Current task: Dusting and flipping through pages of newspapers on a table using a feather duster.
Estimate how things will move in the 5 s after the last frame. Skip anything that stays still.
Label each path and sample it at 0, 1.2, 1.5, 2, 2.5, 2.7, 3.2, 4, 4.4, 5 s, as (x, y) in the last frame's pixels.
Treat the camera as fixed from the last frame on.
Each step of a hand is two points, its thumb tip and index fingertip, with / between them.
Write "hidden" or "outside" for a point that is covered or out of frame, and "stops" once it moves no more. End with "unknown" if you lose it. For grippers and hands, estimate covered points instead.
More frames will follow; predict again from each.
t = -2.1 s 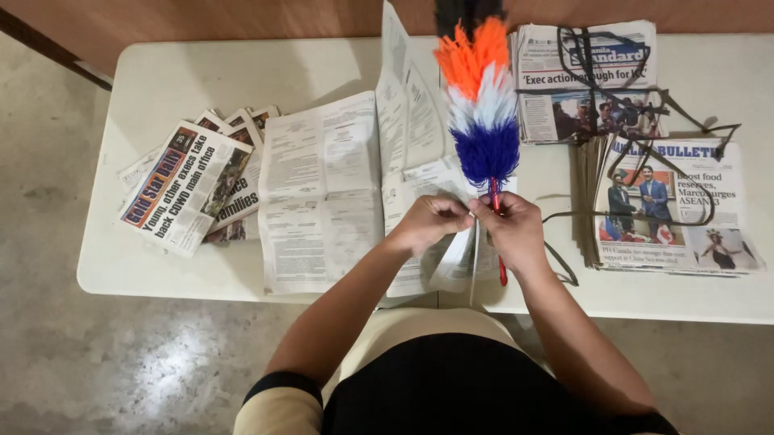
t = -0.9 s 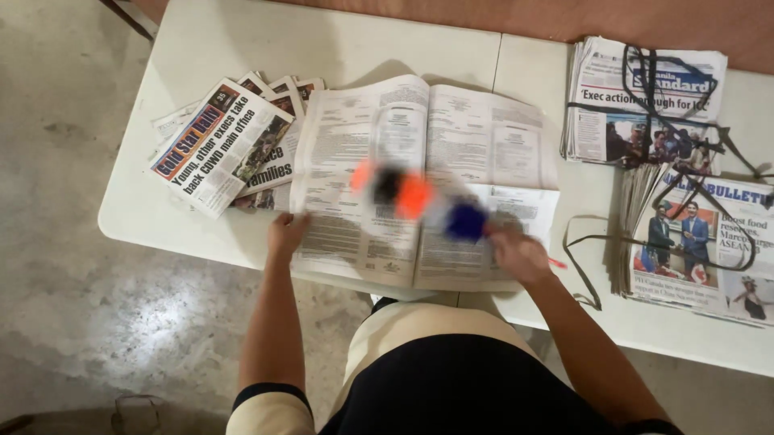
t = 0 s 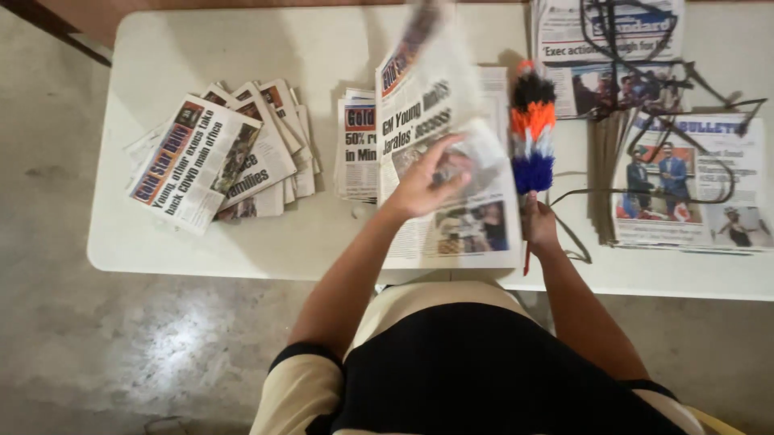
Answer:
multicolored feather duster with red handle: (532, 150) (546, 141) (537, 156) (471, 152) (492, 148) (478, 160) (478, 155) (508, 144) (641, 145) (455, 152)
Gold Star Daily newspaper headlined 'GM Young limits Jarales' access': (445, 163) (251, 141) (188, 133) (247, 171) stops
Gold Star Daily newspaper headlined '50% renewable energy in Minda': (362, 147) (362, 147) (362, 147) (362, 147) (362, 147) (362, 147) (362, 147) (430, 132) (443, 68) (434, 156)
right hand: (531, 193)/(520, 212) (535, 195)/(530, 201) (533, 208)/(530, 221) (479, 212)/(483, 219) (496, 206)/(498, 217) (496, 208)/(499, 219) (495, 207)/(496, 220) (516, 205)/(508, 203) (589, 202)/(578, 198) (486, 211)/(485, 214)

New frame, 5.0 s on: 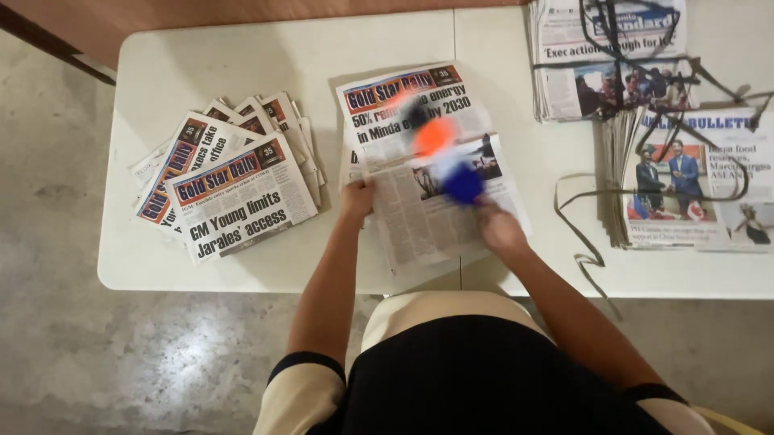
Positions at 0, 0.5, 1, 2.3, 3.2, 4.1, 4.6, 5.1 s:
multicolored feather duster with red handle: (450, 163) (494, 144) (511, 159) (494, 154) (538, 140) (572, 140) (591, 124) (462, 169)
Gold Star Daily newspaper headlined '50% renewable energy in Minda': (429, 167) (423, 163) (412, 154) (406, 158) (425, 169) (393, 162) stops
left hand: (373, 181)/(373, 187) (377, 207)/(369, 215) (438, 234)/(436, 225) (467, 243)/(463, 227) (352, 179)/(349, 172) (241, 225)/(260, 227) (252, 184)/(252, 177) (298, 160)/(303, 161)
right hand: (485, 221)/(484, 224) (513, 198)/(518, 203) (493, 221)/(498, 216) (473, 233)/(479, 217) (496, 201)/(504, 208) (539, 204)/(550, 208) (571, 189)/(562, 201) (499, 216)/(504, 225)

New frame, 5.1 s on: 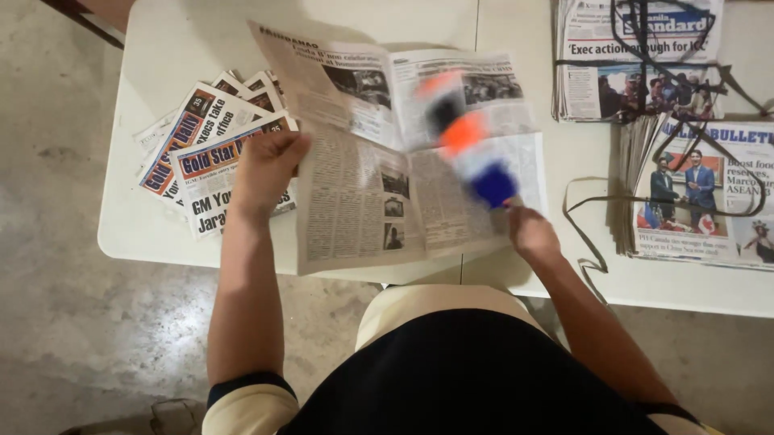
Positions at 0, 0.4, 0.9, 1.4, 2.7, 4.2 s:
multicolored feather duster with red handle: (478, 162) (488, 123) (482, 70) (482, 66) (479, 62) (463, 57)
Gold Star Daily newspaper headlined '50% renewable energy in Minda': (406, 155) (452, 169) (476, 154) (475, 147) stops
left hand: (314, 140)/(318, 142) (403, 137)/(405, 136) (462, 161)/(464, 157) (461, 159)/(461, 157) (460, 156)/(459, 151) (456, 154)/(455, 151)
right hand: (512, 213)/(516, 222) (500, 187)/(500, 201) (474, 166)/(483, 156) (465, 168)/(477, 157) (466, 166)/(475, 159) (465, 169)/(471, 164)

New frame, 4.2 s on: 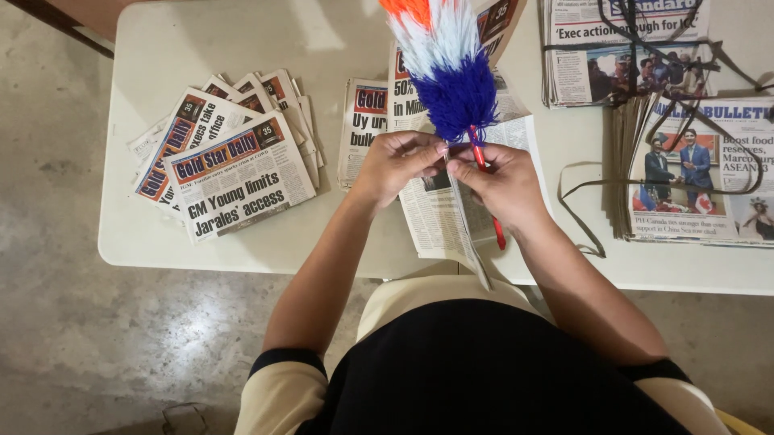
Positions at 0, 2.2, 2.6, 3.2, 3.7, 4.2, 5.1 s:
multicolored feather duster with red handle: (444, 52) (552, 83) (521, 121) (441, 120) (484, 44) (489, 37) (412, 170)
Gold Star Daily newspaper headlined '50% renewable energy in Minda': (457, 143) (392, 152) (393, 158) (434, 159) (460, 140) (464, 142) (399, 153)
left hand: (443, 149)/(442, 146) (255, 186)/(259, 184) (289, 181)/(280, 174) (386, 159)/(374, 147) (457, 149)/(456, 142) (459, 147)/(458, 143) (260, 194)/(264, 195)
right hand: (451, 164)/(458, 159) (542, 163)/(541, 161) (522, 186)/(522, 185) (465, 189)/(465, 196) (464, 157)/(476, 147) (477, 158)/(484, 153) (477, 222)/(480, 202)

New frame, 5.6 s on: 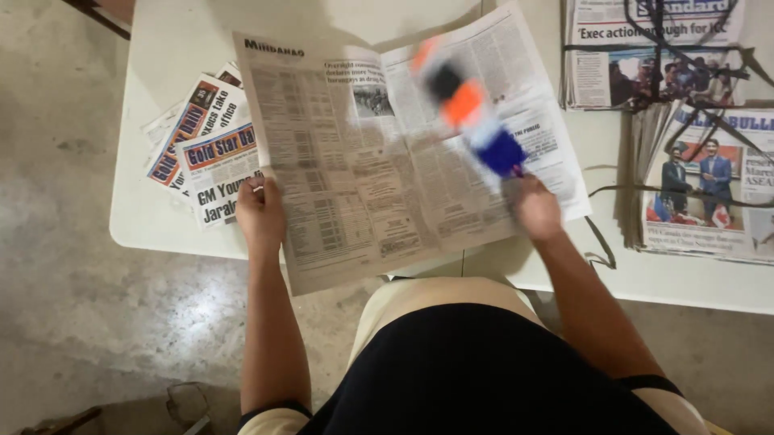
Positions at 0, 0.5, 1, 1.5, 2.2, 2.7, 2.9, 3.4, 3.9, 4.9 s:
multicolored feather duster with red handle: (483, 132) (402, 69) (459, 10) (444, 19) (570, 7) (421, 138) (491, 117) (550, 104) (428, 35) (434, 32)
Gold Star Daily newspaper headlined '50% renewable energy in Minda': (406, 147) (438, 162) (465, 139) (461, 142) (408, 145) (405, 155) (405, 151) (392, 150) (450, 145) (447, 139)
left hand: (269, 183)/(271, 185) (359, 154)/(362, 151) (455, 140)/(451, 128) (455, 152)/(447, 133) (282, 145)/(282, 145) (256, 177)/(259, 181) (259, 181)/(259, 183) (258, 164)/(268, 169) (435, 141)/(438, 140) (465, 162)/(456, 143)
right hand: (523, 192)/(527, 189) (439, 169)/(453, 168) (453, 124)/(468, 127) (458, 128)/(461, 132) (561, 114)/(563, 114) (483, 183)/(478, 189) (517, 179)/(511, 184) (535, 177)/(534, 178) (446, 142)/(453, 130) (469, 140)/(474, 141)

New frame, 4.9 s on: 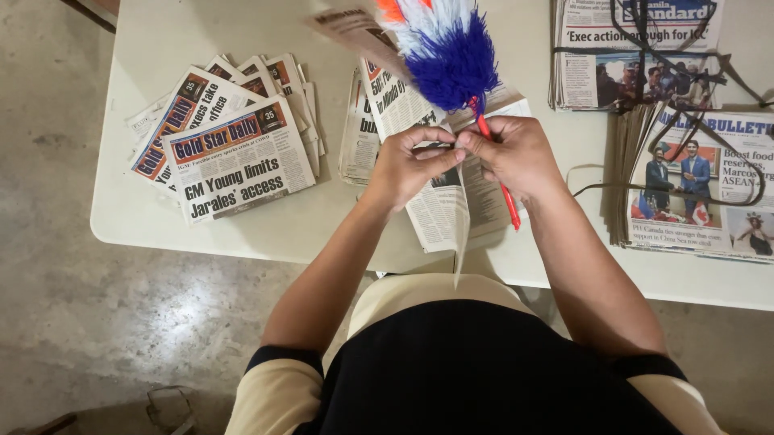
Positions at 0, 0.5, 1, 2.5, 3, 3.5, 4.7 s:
multicolored feather duster with red handle: (433, 30) (429, 31) (431, 37) (459, 20) (462, 17) (452, 21) (477, 24)
left hand: (462, 157)/(452, 140) (448, 127)/(443, 129) (449, 128)/(438, 118) (467, 154)/(456, 136) (470, 157)/(459, 139) (456, 138)/(455, 134) (442, 115)/(437, 118)
right hand: (465, 136)/(470, 138) (465, 134)/(470, 144) (469, 132)/(472, 143) (462, 114)/(474, 127) (461, 117)/(477, 125) (467, 123)/(471, 129) (472, 114)/(491, 116)

